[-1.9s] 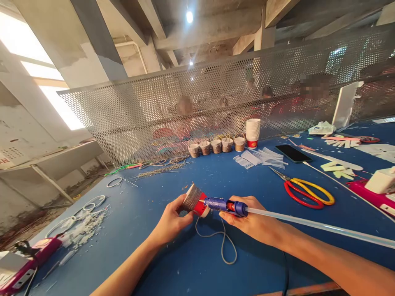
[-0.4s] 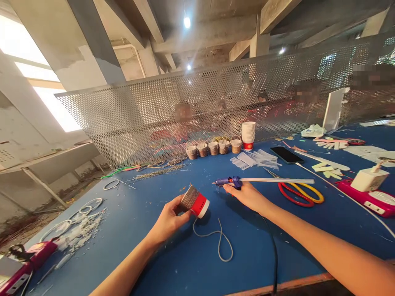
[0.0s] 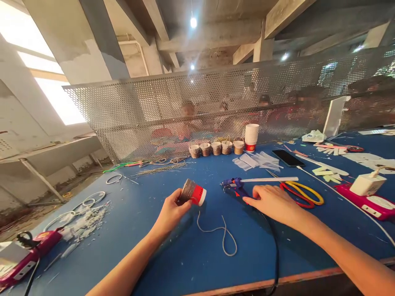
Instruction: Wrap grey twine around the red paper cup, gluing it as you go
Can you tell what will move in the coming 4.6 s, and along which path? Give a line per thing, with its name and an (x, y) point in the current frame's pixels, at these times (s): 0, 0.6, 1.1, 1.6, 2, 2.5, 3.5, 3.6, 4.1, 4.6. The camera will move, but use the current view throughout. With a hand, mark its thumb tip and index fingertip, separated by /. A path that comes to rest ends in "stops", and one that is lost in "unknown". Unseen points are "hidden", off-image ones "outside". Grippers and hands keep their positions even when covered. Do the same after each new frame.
red paper cup wrapped in twine: (194, 193) (197, 198) (200, 201) (202, 205) (202, 204) (201, 204) (201, 205) (201, 205) (198, 212) (190, 196)
left hand: (193, 200)/(193, 199) (197, 207)/(198, 203) (201, 209)/(201, 207) (203, 209)/(202, 209) (200, 209)/(198, 212) (201, 210)/(196, 213) (199, 210)/(196, 214) (200, 210)/(196, 214) (193, 198)/(193, 206) (180, 186)/(188, 189)
right hand: (243, 195)/(255, 204) (206, 205)/(208, 209) (209, 205)/(206, 205) (209, 199)/(205, 204) (210, 200)/(207, 205) (210, 201)/(207, 204) (211, 203)/(207, 205) (211, 203)/(207, 206) (216, 202)/(211, 201) (242, 221)/(235, 233)

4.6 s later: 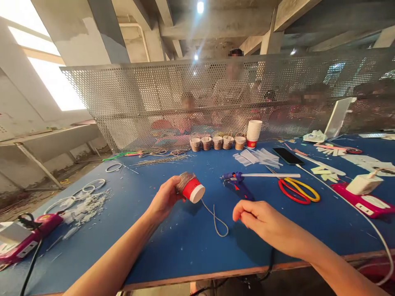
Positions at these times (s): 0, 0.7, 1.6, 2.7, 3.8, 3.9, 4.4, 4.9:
red paper cup wrapped in twine: (191, 187) (200, 188) (201, 192) (198, 188) (195, 189) stops
blue hot glue gun: (235, 180) (235, 180) (235, 180) (235, 176) (223, 195) (222, 196) (218, 203) (220, 199)
left hand: (182, 177)/(189, 180) (194, 194)/(198, 189) (203, 201)/(203, 196) (199, 194)/(198, 188) (196, 196)/(198, 191) stops
right hand: (241, 213)/(234, 223) (205, 204)/(203, 188) (210, 196)/(209, 203) (234, 182)/(242, 181) (221, 200)/(221, 204) (220, 201)/(220, 205) (216, 206)/(220, 209) (217, 203)/(222, 207)

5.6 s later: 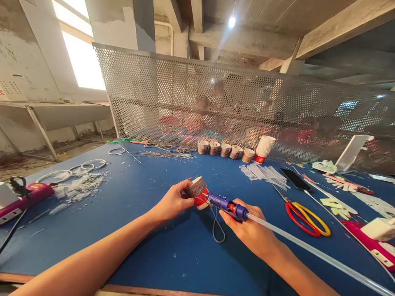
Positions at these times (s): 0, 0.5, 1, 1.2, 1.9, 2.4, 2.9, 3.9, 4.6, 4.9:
blue hot glue gun: (230, 207) (234, 200) (236, 198) (230, 206) (230, 205) (229, 207) (241, 191) stops
right hand: (224, 209)/(226, 214) (227, 206)/(229, 216) (229, 204)/(228, 212) (225, 209)/(226, 217) (223, 209)/(223, 218) (223, 211)/(223, 217) (233, 194)/(242, 212) (227, 211)/(226, 213) (212, 201)/(209, 201) (211, 197)/(209, 201)

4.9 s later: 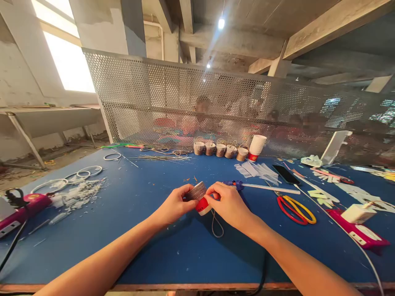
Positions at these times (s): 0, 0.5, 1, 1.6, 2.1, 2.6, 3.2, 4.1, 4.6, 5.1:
red paper cup wrapped in twine: (201, 198) (200, 200) (200, 201) (201, 203) (204, 199) (202, 200) (197, 189) stops
blue hot glue gun: (235, 186) (235, 186) (235, 186) (235, 186) (235, 186) (235, 186) (235, 186) (235, 190) (230, 203) (228, 208)
grey twine: (215, 223) (215, 223) (215, 223) (217, 223) (217, 224) (218, 225) (202, 223) (211, 231) stops
left hand: (198, 203)/(199, 201) (196, 203)/(196, 202) (198, 203)/(195, 202) (195, 195)/(194, 204) (198, 205)/(198, 204) (196, 206)/(195, 205) (197, 194)/(193, 196) (199, 197)/(199, 194) stops
right hand: (210, 196)/(208, 200) (209, 197)/(208, 200) (207, 197)/(209, 201) (208, 200)/(210, 202) (208, 201)/(210, 203) (207, 200)/(207, 205) (216, 248)/(206, 241) (229, 196)/(229, 200) (222, 207)/(227, 216) (220, 210)/(225, 217)

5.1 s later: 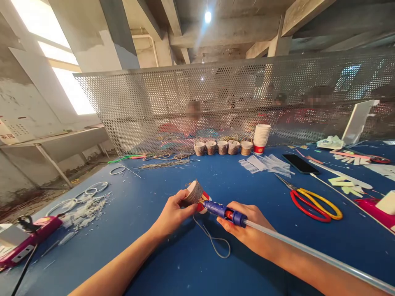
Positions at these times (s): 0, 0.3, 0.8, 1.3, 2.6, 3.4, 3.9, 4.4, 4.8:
red paper cup wrapped in twine: (197, 197) (197, 197) (198, 200) (198, 200) (198, 201) (198, 199) (198, 193) (188, 189) (194, 198)
blue hot glue gun: (227, 214) (227, 212) (229, 216) (229, 215) (231, 209) (236, 191) stops
grey twine: (212, 239) (212, 239) (212, 239) (212, 239) (212, 239) (212, 239) (211, 240) (203, 240) (216, 230)
left hand: (199, 205)/(200, 201) (200, 206)/(201, 202) (200, 207)/(201, 202) (200, 208)/(201, 203) (200, 208)/(201, 203) (198, 205)/(198, 200) (198, 202)/(199, 195) (189, 201)/(185, 210) (195, 206)/(190, 210)
right hand: (219, 217)/(227, 223) (220, 217)/(228, 224) (221, 217)/(230, 225) (221, 217)/(231, 225) (223, 212)/(231, 222) (230, 191)/(231, 196) (243, 211)/(248, 213) (187, 215)/(193, 209) (202, 204)/(201, 210)

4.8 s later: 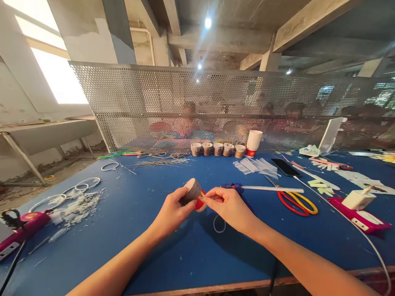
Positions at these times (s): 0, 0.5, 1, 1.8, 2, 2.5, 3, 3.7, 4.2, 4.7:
red paper cup wrapped in twine: (196, 194) (198, 202) (198, 204) (199, 204) (200, 204) (203, 203) (202, 200) (201, 200) (193, 187) (194, 186)
grey twine: (217, 222) (216, 224) (216, 225) (216, 225) (217, 225) (218, 223) (220, 223) (221, 224) (210, 248) (208, 245)
left hand: (196, 201)/(192, 205) (198, 205)/(193, 208) (197, 205)/(194, 209) (196, 204)/(196, 209) (194, 202)/(195, 209) (192, 200)/(195, 208) (200, 206)/(199, 204) (201, 206)/(198, 207) (192, 195)/(190, 194) (194, 193)/(190, 195)
right hand: (204, 199)/(203, 205) (205, 199)/(205, 202) (205, 200)/(207, 203) (206, 201)/(208, 203) (207, 201)/(208, 203) (208, 200)/(210, 202) (211, 197)/(211, 201) (211, 198)/(210, 202) outside (242, 204)/(244, 200)

